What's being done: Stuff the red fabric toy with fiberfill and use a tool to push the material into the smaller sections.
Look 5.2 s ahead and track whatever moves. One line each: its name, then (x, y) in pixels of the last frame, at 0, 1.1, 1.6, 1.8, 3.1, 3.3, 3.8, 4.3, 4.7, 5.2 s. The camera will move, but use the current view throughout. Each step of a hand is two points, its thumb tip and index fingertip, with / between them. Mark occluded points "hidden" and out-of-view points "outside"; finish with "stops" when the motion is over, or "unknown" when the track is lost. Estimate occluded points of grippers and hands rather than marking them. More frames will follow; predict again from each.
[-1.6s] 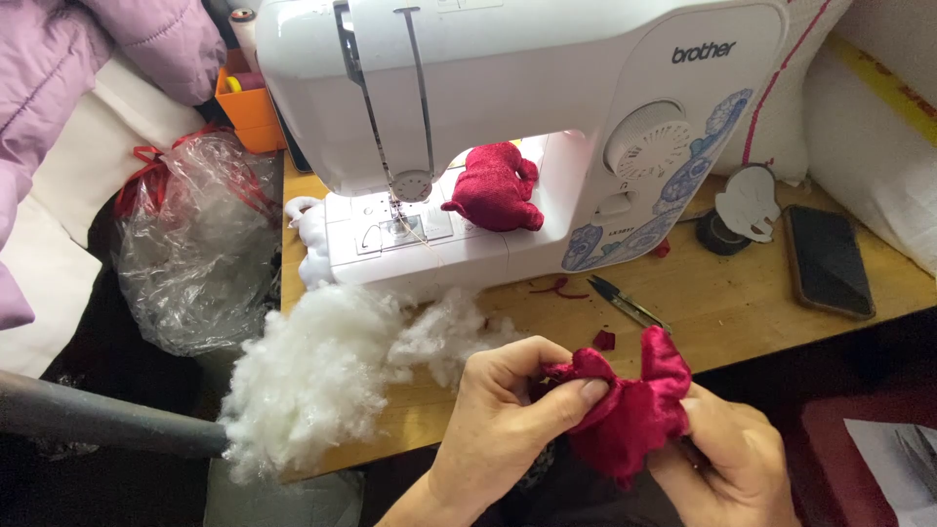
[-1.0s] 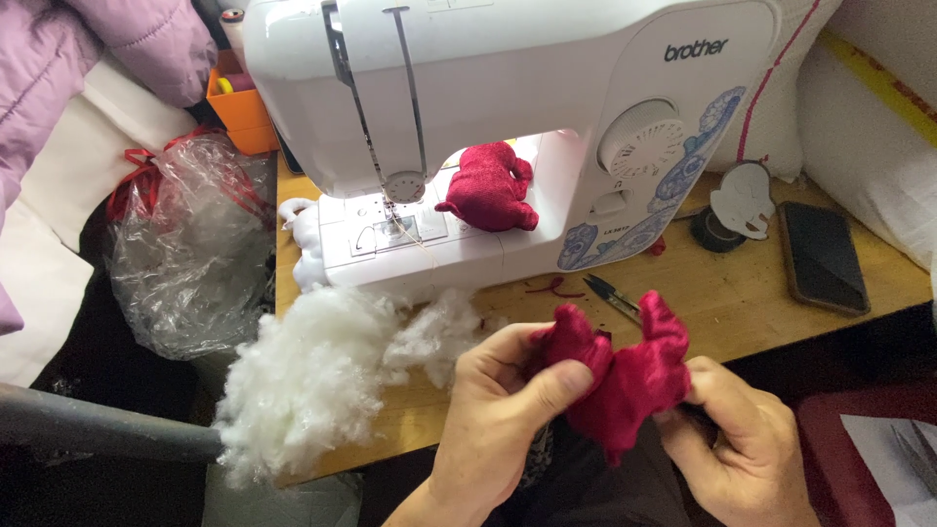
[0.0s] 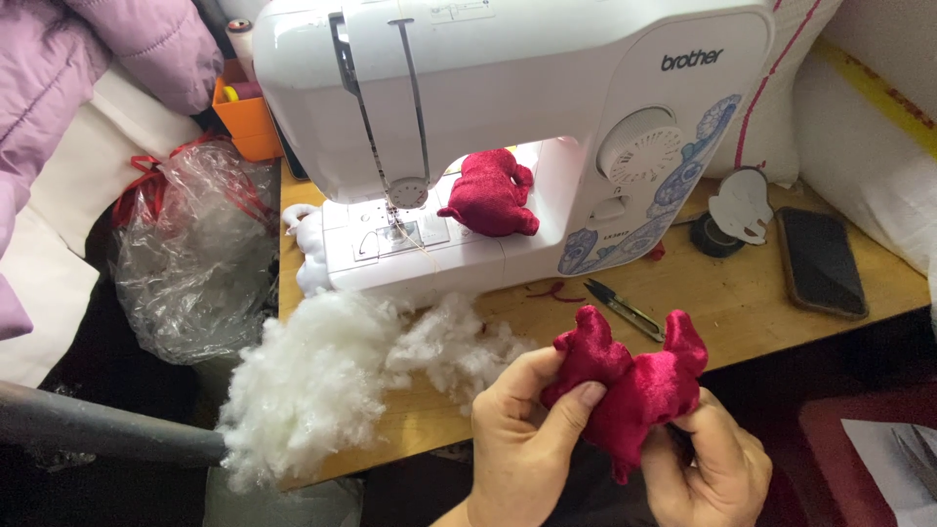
red velvet toy, partly stuffed: (627, 388) (628, 396) (621, 393) (615, 390) (610, 378) (608, 376) (625, 384) (620, 383) (625, 390) (629, 388)
black tweezers: (682, 444) (700, 438) (691, 415) (682, 415) (678, 431) (680, 428) hidden hidden hidden hidden
left hand: (599, 388)/(586, 355) (600, 374)/(591, 355) (602, 371)/(600, 367) (597, 363)/(574, 371) (549, 333)/(555, 330) (580, 346)/(568, 318) (607, 362)/(598, 328) (585, 349)/(595, 349) (559, 351)/(586, 335) (575, 352)/(595, 327)
right hand: (648, 413)/(648, 406) (639, 420)/(639, 406) (644, 411)/(625, 403) (632, 410)/(617, 400) (633, 413)/(634, 401) (640, 410)/(644, 400) (658, 407)/(656, 416) (645, 412)/(648, 417) (644, 426)/(658, 419) (641, 423)/(649, 400)

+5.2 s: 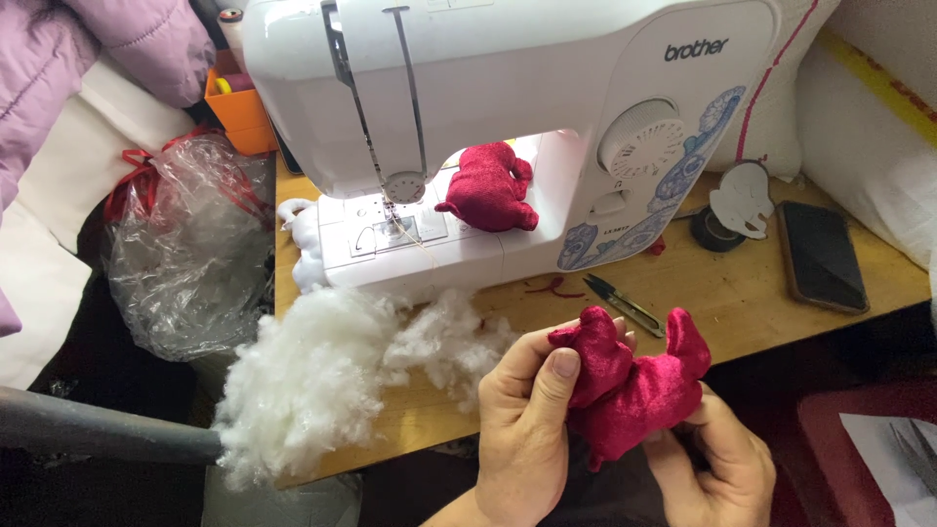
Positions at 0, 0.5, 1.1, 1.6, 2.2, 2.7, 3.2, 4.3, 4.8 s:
left hand: (571, 352)/(591, 327) (548, 341)/(578, 333) (557, 349)/(578, 339) (601, 364)/(587, 339) (605, 370)/(601, 363) (598, 365)/(580, 335) (597, 367)/(581, 335) (587, 361)/(569, 356) (602, 366)/(594, 366)
right hand: (639, 422)/(647, 399) (628, 424)/(628, 388) (629, 425)/(639, 385) (622, 421)/(641, 372) (621, 424)/(626, 371) (624, 412)/(619, 379) (617, 412)/(608, 390) (632, 424)/(641, 391) (625, 431)/(639, 384)

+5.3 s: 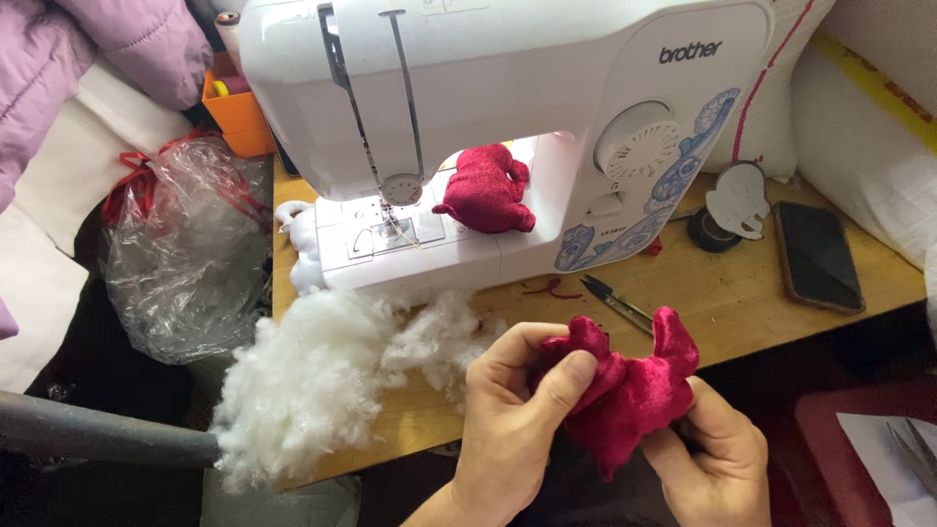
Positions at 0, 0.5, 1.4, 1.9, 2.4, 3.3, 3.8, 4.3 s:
red velvet toy, partly stuffed: (621, 391) (620, 401) (618, 387) (604, 380) (616, 381) (620, 378) (629, 374) (625, 368)
left hand: (589, 360)/(580, 343) (606, 366)/(580, 371) (603, 359)/(598, 363) (556, 341)/(554, 329) (588, 349)/(575, 319) (608, 367)/(592, 345) (606, 370)/(592, 341) (603, 362)/(579, 330)
right hand: (626, 418)/(623, 385) (623, 426)/(623, 388) (626, 405)/(612, 400) (627, 410)/(617, 394) (629, 414)/(637, 385) (649, 413)/(652, 398) (666, 401)/(669, 415) (655, 399)/(655, 413)

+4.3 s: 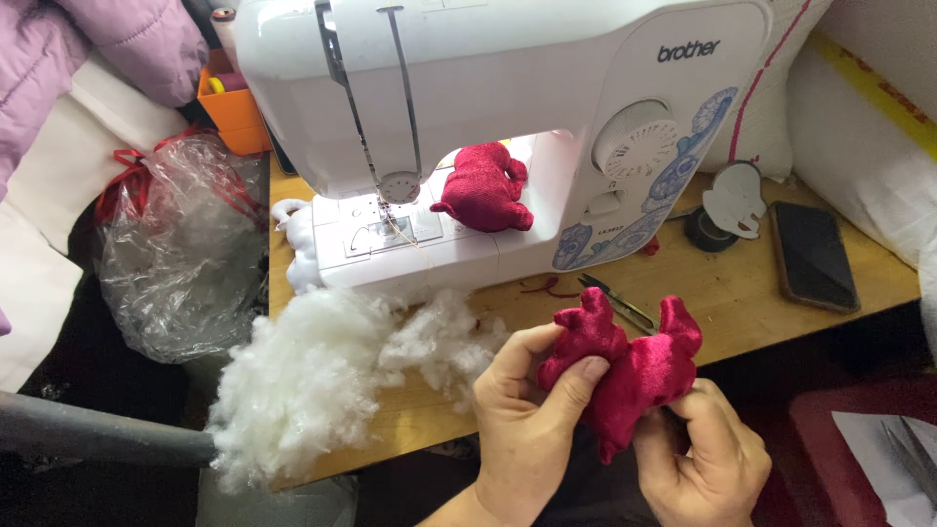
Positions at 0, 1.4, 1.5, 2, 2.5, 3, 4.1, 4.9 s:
red velvet toy, partly stuffed: (622, 369) (617, 381) (621, 383) (611, 372) (615, 385) (613, 381) (610, 380) (616, 396)
black tweezers: hidden (674, 437) (673, 435) (669, 423) (669, 434) (676, 419) (680, 417) (674, 438)
left hand: (600, 363)/(576, 331) (593, 355)/(562, 354) (603, 358)/(569, 357) (577, 333)/(570, 333) (597, 349)/(588, 353) (591, 349)/(585, 351) (585, 351)/(577, 333) (604, 360)/(592, 371)
right hand: (651, 399)/(651, 413) (630, 417)/(637, 387) (632, 415)/(634, 400) (620, 400)/(622, 391) (618, 416)/(623, 396) (623, 407)/(617, 399) (624, 405)/(610, 372) (619, 421)/(619, 391)

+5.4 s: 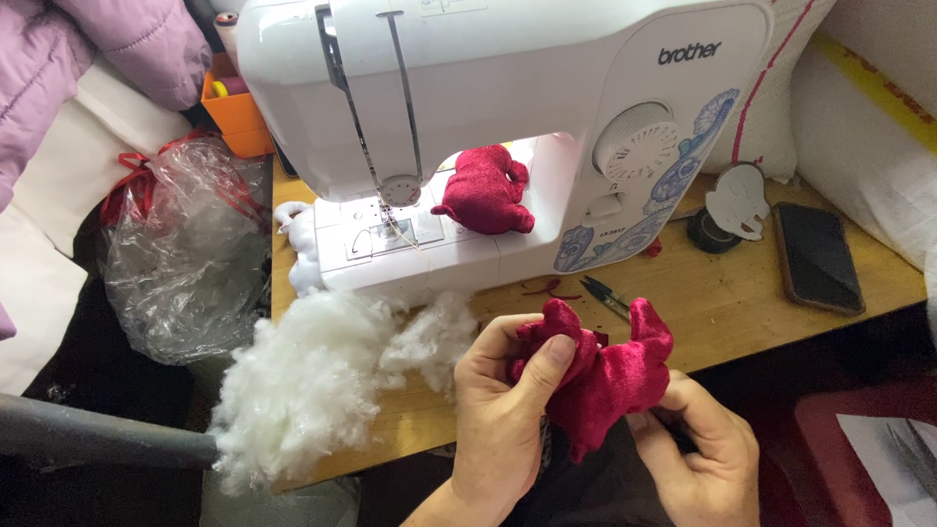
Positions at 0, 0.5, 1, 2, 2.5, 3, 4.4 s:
red velvet toy, partly stuffed: (599, 378) (606, 395) (608, 383) (614, 371) (632, 385) (636, 384) (610, 376)
black tweezers: (675, 430) (666, 444) (674, 432) (698, 421) (698, 432) (690, 432) (660, 432)
left hand: (567, 343)/(558, 326) (589, 352)/(583, 354) (570, 348)/(563, 333) (584, 368)/(574, 336) (615, 379)/(610, 361) (616, 386)/(597, 340) (585, 335)/(571, 338)
right hand: (627, 410)/(623, 397) (621, 424)/(616, 398) (626, 414)/(625, 399) (654, 408)/(658, 392) (648, 414)/(651, 401) (653, 406)/(657, 377) (619, 410)/(631, 380)

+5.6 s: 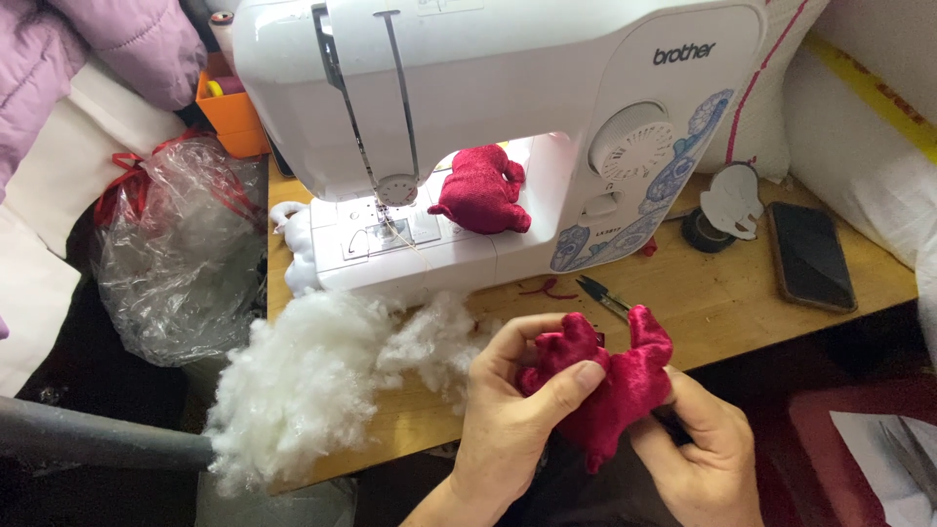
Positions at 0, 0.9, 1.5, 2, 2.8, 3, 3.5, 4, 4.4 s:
red velvet toy, partly stuffed: (606, 384) (613, 385) (541, 335) (576, 360) (575, 362) (563, 349) (561, 354) (554, 341) (596, 352)
black tweezers: (672, 425) (673, 426) (694, 338) (693, 274) (708, 265) stops
left hand: (597, 368)/(577, 326) (595, 366)/(580, 362) (509, 317)/(495, 294) (572, 351)/(545, 303) (555, 350)/(540, 320) (537, 335)/(516, 298) (538, 350)/(499, 294) (507, 321)/(484, 284) (558, 344)/(539, 295)
right hand: (620, 410)/(612, 379) (636, 406)/(633, 390) (701, 354)/(697, 340) (710, 297)/(712, 290) (604, 384)/(609, 322) (612, 385)/(621, 346) (601, 390)/(609, 355) (602, 407)/(629, 357) (651, 379)/(658, 340)

